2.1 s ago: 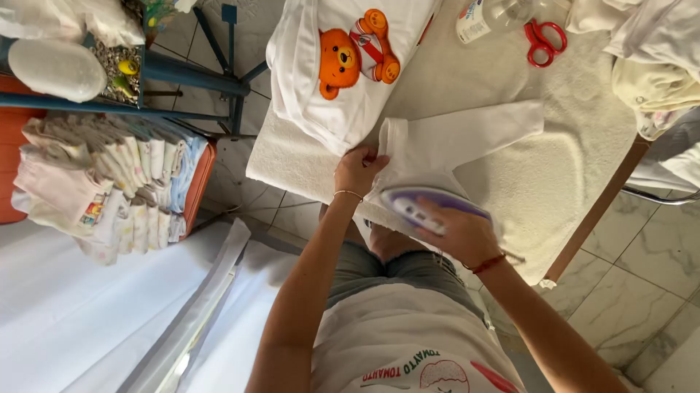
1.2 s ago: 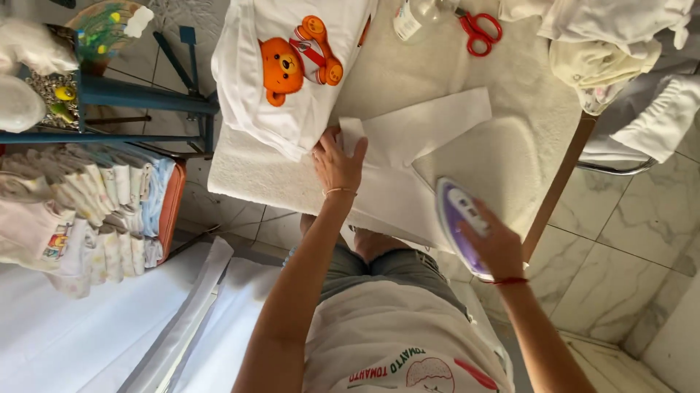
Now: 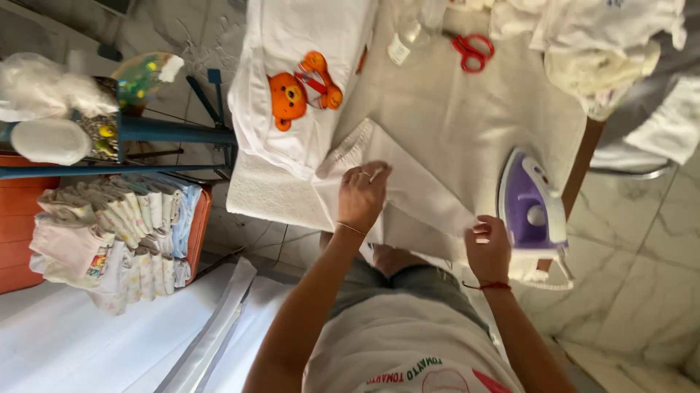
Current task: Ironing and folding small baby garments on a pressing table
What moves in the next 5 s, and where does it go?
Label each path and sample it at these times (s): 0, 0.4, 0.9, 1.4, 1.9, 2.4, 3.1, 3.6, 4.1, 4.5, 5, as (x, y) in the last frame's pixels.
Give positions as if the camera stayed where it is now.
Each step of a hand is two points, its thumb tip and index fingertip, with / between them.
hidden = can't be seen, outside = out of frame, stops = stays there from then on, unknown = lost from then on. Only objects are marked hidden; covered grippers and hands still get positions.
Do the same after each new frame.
purple and white steam iron: (532, 203) (532, 203) (532, 203) (532, 203) (532, 203) (532, 203) (417, 209) (465, 228) (439, 214) (426, 209) (411, 177)
white baby pants: (388, 188) (390, 182) (395, 186) (400, 192) (406, 195) (390, 188) (369, 185) stops
left hand: (386, 175)/(392, 166) (378, 207)/(399, 174) (379, 213)/(402, 178) (380, 213)/(406, 180) (420, 199)/(411, 160) (467, 279)/(482, 238) (308, 201)/(308, 206) (298, 186)/(292, 192) (299, 183)/(293, 189) stops
right hand: (469, 229)/(480, 215) (450, 226)/(466, 225) (464, 230)/(483, 229) (475, 252)/(519, 225) (483, 250)/(533, 219) (523, 246)/(528, 224) (408, 212)/(412, 186) (451, 243)/(444, 215) (422, 228)/(414, 199) (412, 218)/(414, 187) (397, 179)/(401, 148)

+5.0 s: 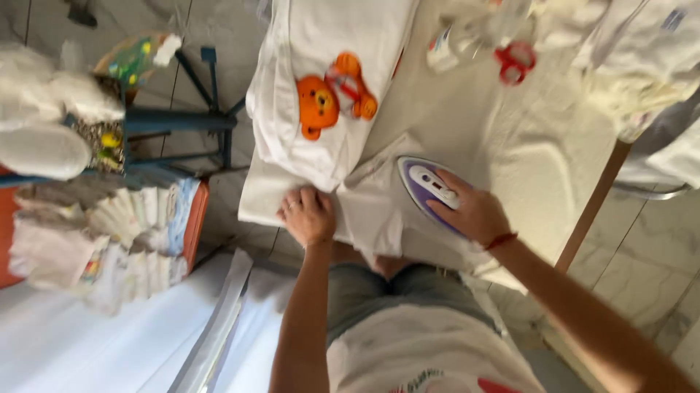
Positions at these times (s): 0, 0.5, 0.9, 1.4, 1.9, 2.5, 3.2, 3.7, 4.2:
purple and white steam iron: (434, 193) (435, 193) (468, 232) (567, 229) stops
white baby pants: (381, 199) (381, 199) (381, 199) (418, 207) (468, 294) (490, 197) (448, 191) (445, 193) (441, 191)
left hand: (320, 195)/(312, 198) (318, 194)/(312, 197) (311, 192)/(310, 198) (366, 176)/(373, 178) (555, 339)/(582, 320) (453, 275)/(455, 278) (372, 243)/(371, 232) (386, 248)/(381, 232) (382, 238)/(366, 226)
right hand: (430, 202)/(435, 169) (431, 196)/(441, 164) (469, 246)/(471, 215) (576, 226)/(631, 194) (468, 311)/(460, 292) (525, 224)/(513, 216) (465, 207)/(470, 194) (499, 173)/(510, 165) (514, 160)/(536, 139)

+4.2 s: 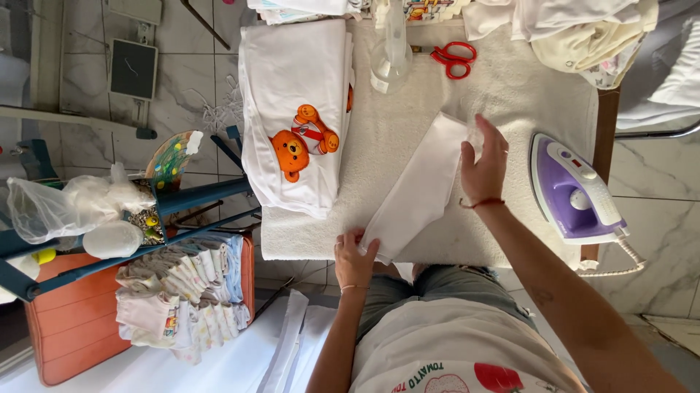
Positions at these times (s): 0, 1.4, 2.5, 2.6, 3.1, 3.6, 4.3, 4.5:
white baby pants: (421, 188) (428, 162) outside stops
clear spray bottle: (390, 57) (390, 57) (390, 57) (390, 57) (390, 57) (390, 57) (539, 24) (523, 29)
left hand: (377, 243)/(361, 235) (427, 182)/(423, 152) (242, 168)/(235, 173) (244, 174)/(238, 177) (313, 194)/(314, 184) (263, 202)/(248, 200) (295, 200)/(291, 217) (282, 193)/(285, 186)
right hand: (467, 142)/(476, 118) (415, 180)/(434, 184) (328, 175)/(329, 159) (332, 191)/(333, 179) (336, 184)/(340, 173) (371, 84)/(412, 41) (494, 40)/(548, 18) (494, 74)/(555, 50)

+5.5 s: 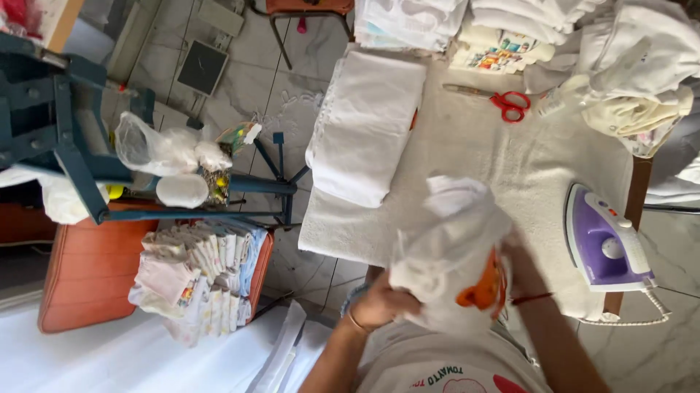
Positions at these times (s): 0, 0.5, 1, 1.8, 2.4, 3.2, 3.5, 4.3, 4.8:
white cloths with orange bear print: (454, 257) (479, 219) (479, 219) (479, 219) (399, 179) (353, 123) stops
stack of folded white cloths: (364, 126) (355, 112) (379, 105) (373, 107) (367, 102) hidden hidden hidden hidden
white knotted baby hat with blue text: (643, 44) (643, 44) (643, 44) (643, 44) (643, 44) (666, 54) (629, 163) (497, 214) (490, 243)
left hand: (420, 312)/(428, 288) (349, 172)/(353, 180) (362, 139)/(367, 155) (350, 138)/(343, 161) (365, 211)/(373, 211) (370, 171)/(347, 149) (486, 204)/(485, 192) (498, 218)/(481, 213) (475, 218)/(479, 198)
right hand: (514, 223)/(522, 210) (500, 231)/(534, 215) (494, 229)/(524, 211) (528, 220)/(556, 221) (464, 179)/(462, 156) outside (649, 154)/(665, 166) (531, 209)/(526, 202) (522, 227)/(532, 223)

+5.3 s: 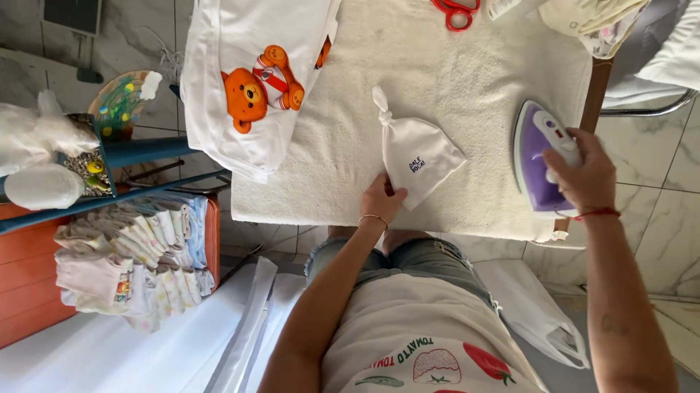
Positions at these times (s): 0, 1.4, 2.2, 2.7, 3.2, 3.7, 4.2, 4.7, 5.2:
purple and white steam iron: (546, 158) (436, 191) (421, 179) (438, 180) (415, 190) (413, 186) (486, 218) (521, 187) (521, 176)
white knotted baby hat with blue text: (418, 156) (407, 154) (407, 154) (407, 154) (407, 154) (407, 154) (413, 161) (423, 23) outside
left hand: (404, 192)/(395, 187) (341, 183)/(337, 182) (347, 180)/(344, 182) (346, 180)/(342, 181) (348, 179)/(344, 182) (349, 180)/(346, 182) (396, 161)/(374, 148) outside outside
right hand: (547, 154)/(563, 135) (424, 214)/(412, 184) (404, 169)/(424, 147) (426, 171)/(446, 149) (405, 192)/(413, 161) (402, 188)/(411, 157) (488, 212)/(501, 184) (538, 176)/(549, 159) (541, 161)/(557, 145)

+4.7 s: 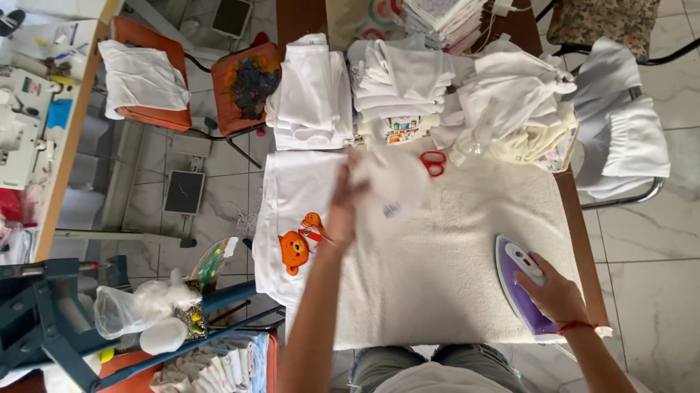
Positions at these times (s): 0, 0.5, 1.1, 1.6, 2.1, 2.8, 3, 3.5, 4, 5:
purple and white steam iron: (525, 284) (524, 274) (529, 261) stops
white knotted baby hat with blue text: (388, 196) (306, 103) (308, 103) (308, 103) hidden hidden hidden hidden hidden hidden
white knotted baby hat with blue text: hidden hidden (520, 90) (471, 244) (436, 280) (425, 292) (416, 277) (405, 288) (418, 288) (418, 291)
left hand: (370, 186)/(358, 164) (301, 134)/(265, 118) (412, 281)/(406, 265) (405, 256)/(416, 257) (430, 299)/(421, 302) (438, 317)/(421, 314) (399, 294)/(381, 278) (382, 318)/(389, 316) (402, 283)/(395, 281) (397, 286)/(386, 283)
right hand: (518, 274)/(529, 257) (519, 261)/(534, 245) (512, 118)/(522, 127) (447, 277)/(455, 253) (454, 266)/(464, 258) (457, 287)/(450, 269) (451, 273)/(442, 255) (435, 315)/(426, 301) (428, 274)/(435, 270) (437, 273)/(442, 264)

